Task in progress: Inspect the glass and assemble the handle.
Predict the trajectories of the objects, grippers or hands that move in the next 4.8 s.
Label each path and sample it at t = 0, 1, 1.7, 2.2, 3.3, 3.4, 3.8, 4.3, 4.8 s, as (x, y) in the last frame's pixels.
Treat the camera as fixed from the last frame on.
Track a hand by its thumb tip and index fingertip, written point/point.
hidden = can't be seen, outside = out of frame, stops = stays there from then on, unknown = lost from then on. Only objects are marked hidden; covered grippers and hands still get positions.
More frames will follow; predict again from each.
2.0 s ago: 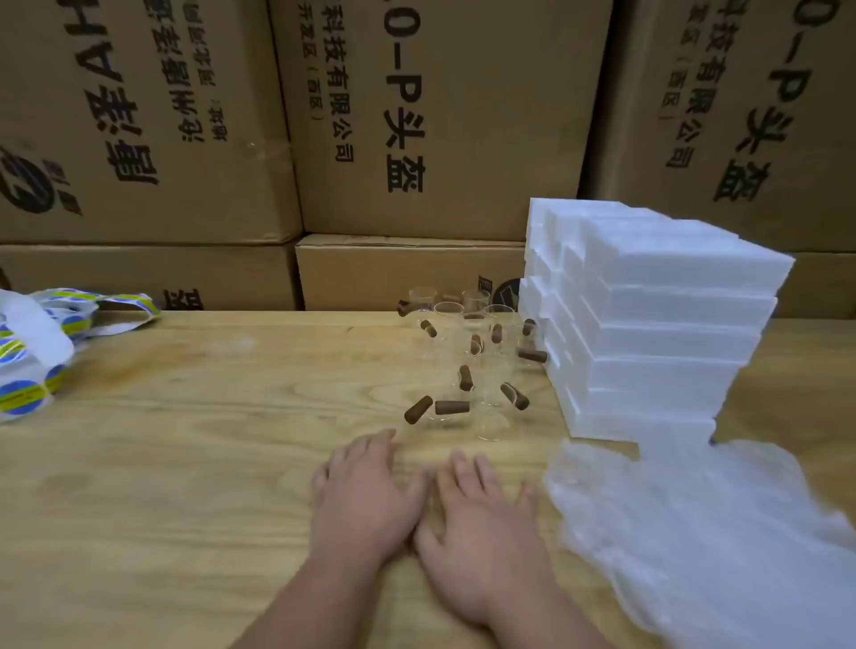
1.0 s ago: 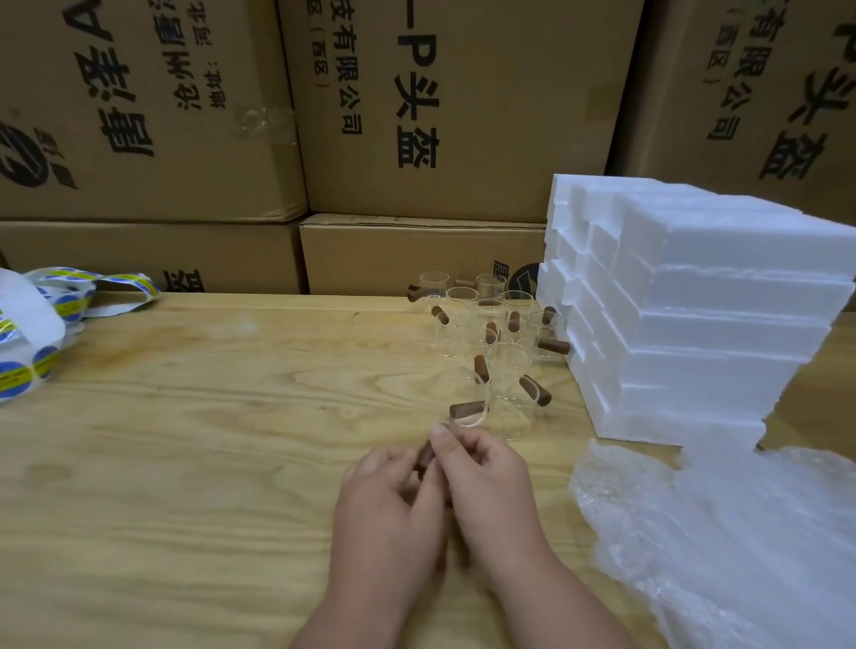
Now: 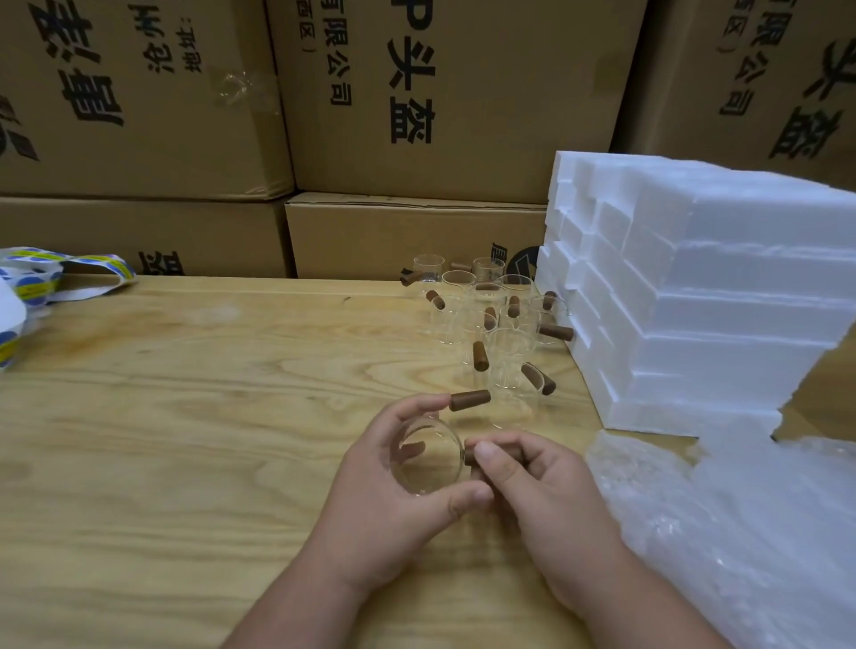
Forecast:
glass cup with wooden handle: (432, 455) (440, 425) (475, 467) (418, 446) (428, 426) (429, 423) (444, 410) (458, 411) (460, 406)
left hand: (495, 498)/(456, 402) (482, 471)/(446, 389) (486, 498)/(489, 412) (421, 424)/(423, 406) (422, 408)/(415, 388) (435, 412)/(411, 388) (408, 421)/(413, 383) (431, 432)/(408, 397) (429, 414)/(423, 412)
right hand: (475, 447)/(464, 453) (440, 452)/(480, 377) (480, 424)/(498, 418) (480, 429)/(470, 413) (450, 449)/(466, 424) (443, 452)/(460, 415) (458, 438)/(475, 412) (437, 450)/(484, 407) (463, 433)/(494, 410)

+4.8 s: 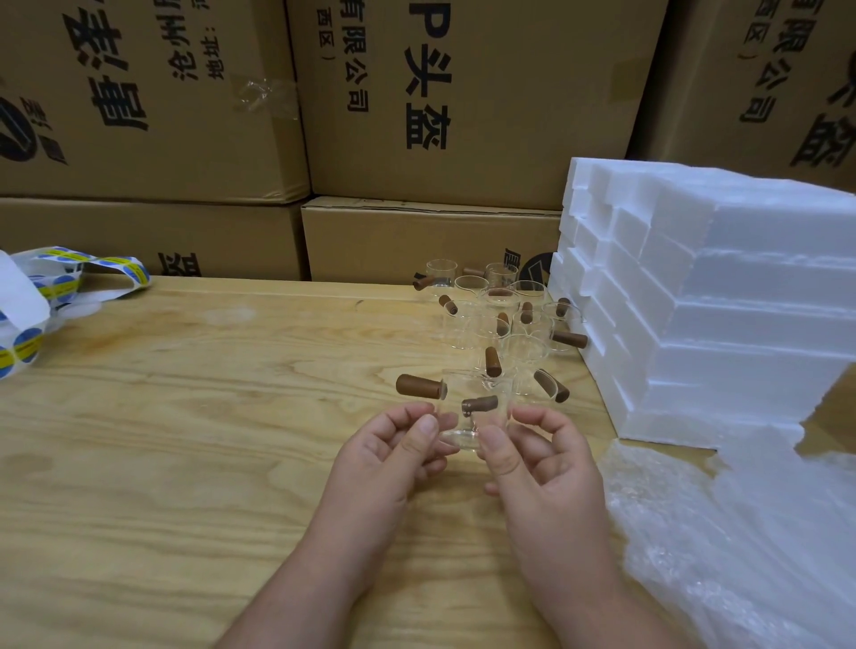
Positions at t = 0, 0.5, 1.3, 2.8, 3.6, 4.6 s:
glass cup with wooden handle: (473, 411) (463, 413) (477, 408) (479, 409) (479, 429) (464, 432)
left hand: (442, 418)/(436, 416) (447, 431)/(425, 405) (440, 427)/(446, 406) (477, 460)/(442, 385) (484, 470)/(462, 395) (440, 415)/(476, 410)
right hand: (477, 438)/(507, 416) (480, 441)/(496, 419) (498, 435)/(507, 395) (487, 449)/(487, 405) (442, 460)/(477, 413) (470, 456)/(477, 412)

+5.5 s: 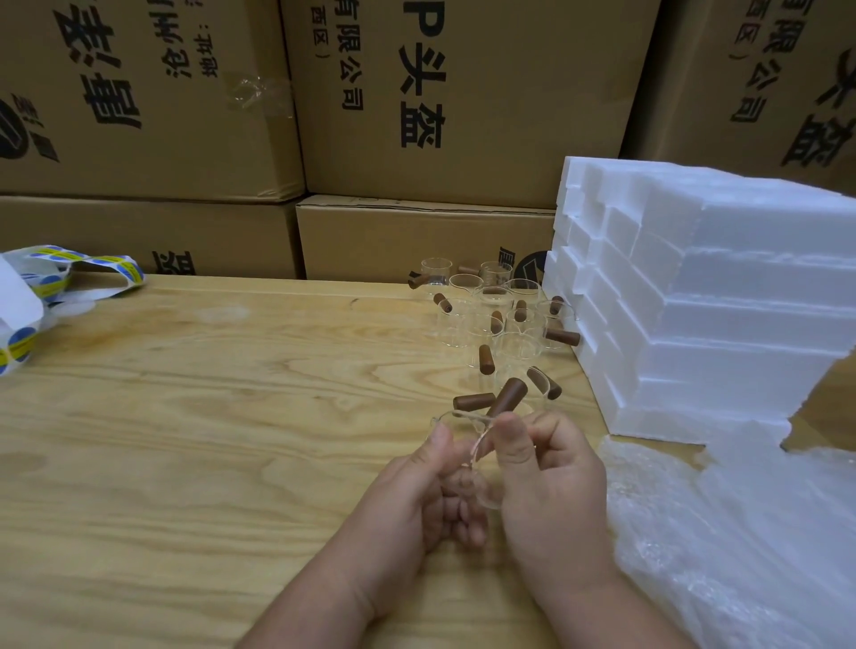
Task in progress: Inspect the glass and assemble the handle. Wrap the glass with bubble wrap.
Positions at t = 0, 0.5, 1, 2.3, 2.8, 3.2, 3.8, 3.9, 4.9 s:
glass cup with wooden handle: (475, 452) (478, 435) (450, 429) (479, 474) hidden hidden hidden (469, 479) (455, 472)
bubble wrap bag: hidden hidden hidden hidden outside outside (395, 461) (359, 519) (260, 492)
left hand: (456, 417)/(513, 468) (429, 408)/(500, 425) (435, 403)/(482, 429) (452, 493)/(446, 400) (786, 478)/(835, 429) (826, 361)/(853, 366) (284, 422)/(293, 422) (257, 455)/(257, 449) (380, 512)/(367, 478)
right hand: (505, 411)/(508, 445) (471, 423)/(473, 412) (451, 452)/(461, 409) (515, 473)/(494, 430) unknown

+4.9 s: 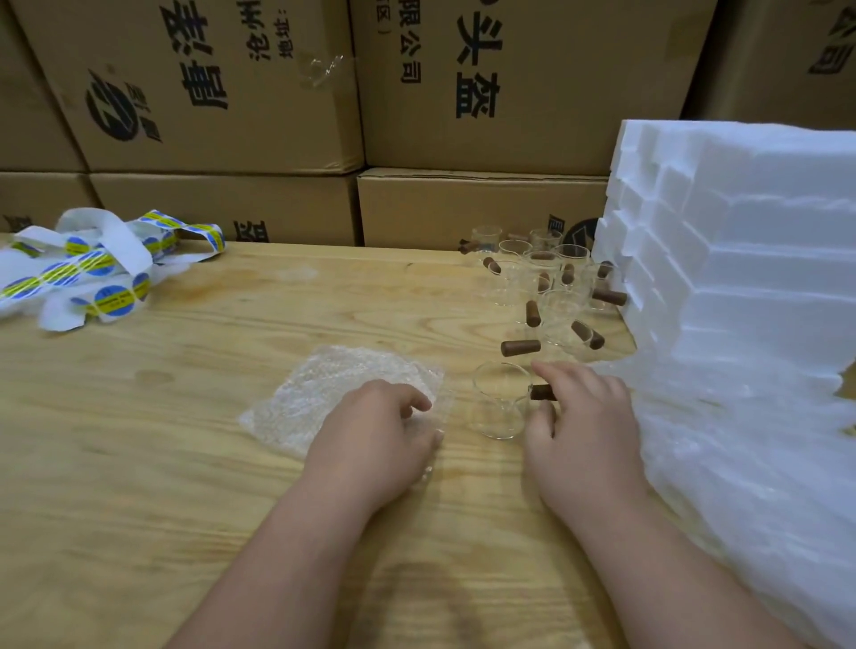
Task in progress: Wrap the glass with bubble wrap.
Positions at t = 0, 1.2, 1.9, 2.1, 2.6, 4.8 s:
glass cup with wooden handle: (502, 399) (468, 381) (473, 387) (490, 397) (525, 369) hidden
bubble wrap bag: (341, 401) (426, 396) (413, 389) (433, 383) (474, 356) (534, 420)
left hand: (437, 425)/(425, 401) (429, 400)/(438, 365) (475, 405)/(477, 353) (486, 420)/(498, 355) (526, 441)/(550, 374) (495, 413)/(471, 355)
right hand: (545, 411)/(532, 365) (479, 409)/(485, 400) (483, 407)/(486, 395) (496, 399)/(499, 394) (518, 413)/(524, 416) unknown

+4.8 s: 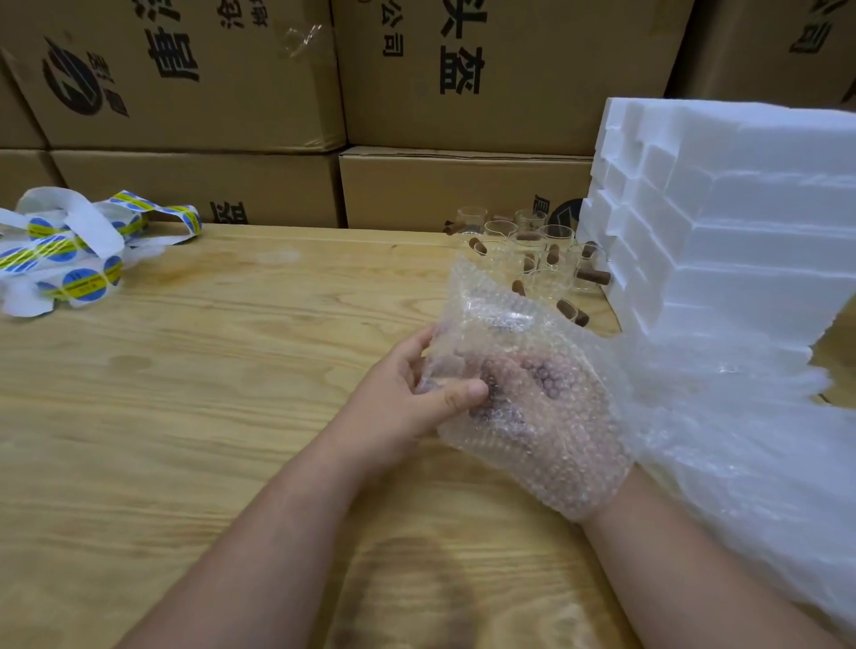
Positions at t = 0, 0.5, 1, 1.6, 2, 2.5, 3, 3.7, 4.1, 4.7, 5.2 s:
glass cup with wooden handle: hidden (459, 375) (450, 375) (439, 367) (488, 397) (472, 409) (479, 416) (464, 416) (393, 354) (515, 376) (443, 393)
bubble wrap bag: (522, 395) (508, 415) (486, 385) (486, 310) (539, 357) (510, 371) (507, 376) (480, 375) (349, 322) (532, 346) (442, 378)
left hand: (484, 389)/(459, 333) (460, 323)/(445, 299) (435, 328)/(442, 331) (422, 322)/(451, 309) (502, 430)/(461, 320) (484, 456)/(470, 367) (459, 379)/(459, 416) (451, 431)/(477, 411) (422, 361)/(419, 343) (483, 412)/(495, 375) (468, 389)/(425, 340)

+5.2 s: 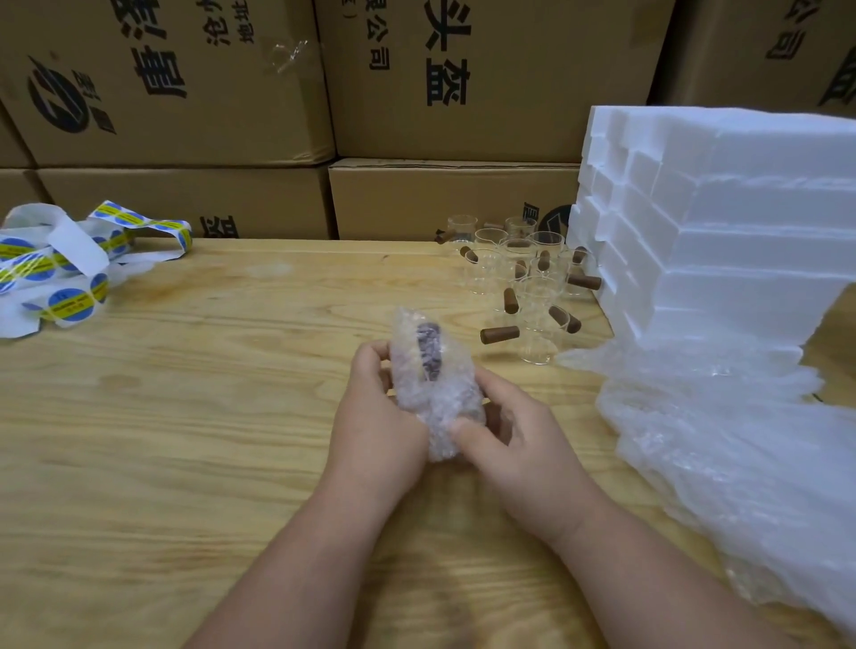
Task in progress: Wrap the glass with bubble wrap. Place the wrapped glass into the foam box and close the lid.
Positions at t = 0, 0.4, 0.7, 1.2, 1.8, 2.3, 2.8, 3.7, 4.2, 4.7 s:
glass cup with wooden handle: (436, 405) (491, 391) (478, 409) (492, 395) (484, 399) (465, 415) (465, 409) (454, 404) (307, 340) (393, 377)
bubble wrap bag: (435, 389) (497, 374) (479, 398) (498, 384) (486, 392) (468, 410) (467, 404) (456, 400) (306, 336) (403, 373)
white foam box half: (776, 150) (776, 150) (776, 150) (776, 150) (776, 150) (776, 150) (815, 140) (812, 62) (460, 440) (429, 479)
left hand: (462, 400)/(417, 352) (501, 418)/(494, 354) (490, 413)/(471, 377) (486, 423)/(490, 362) (489, 471)/(469, 360) (493, 450)/(467, 398) (490, 450)/(466, 395) (477, 427)/(450, 387) (307, 328)/(323, 343) (374, 395)/(373, 330)
right hand: (444, 425)/(432, 371) (484, 399)/(486, 380) (479, 412)/(470, 379) (501, 396)/(495, 388) (495, 415)/(483, 382) (628, 203)/(640, 123) (722, 230)/(642, 166) (737, 162)/(690, 166) (381, 514)/(331, 489) (413, 380)/(423, 285)

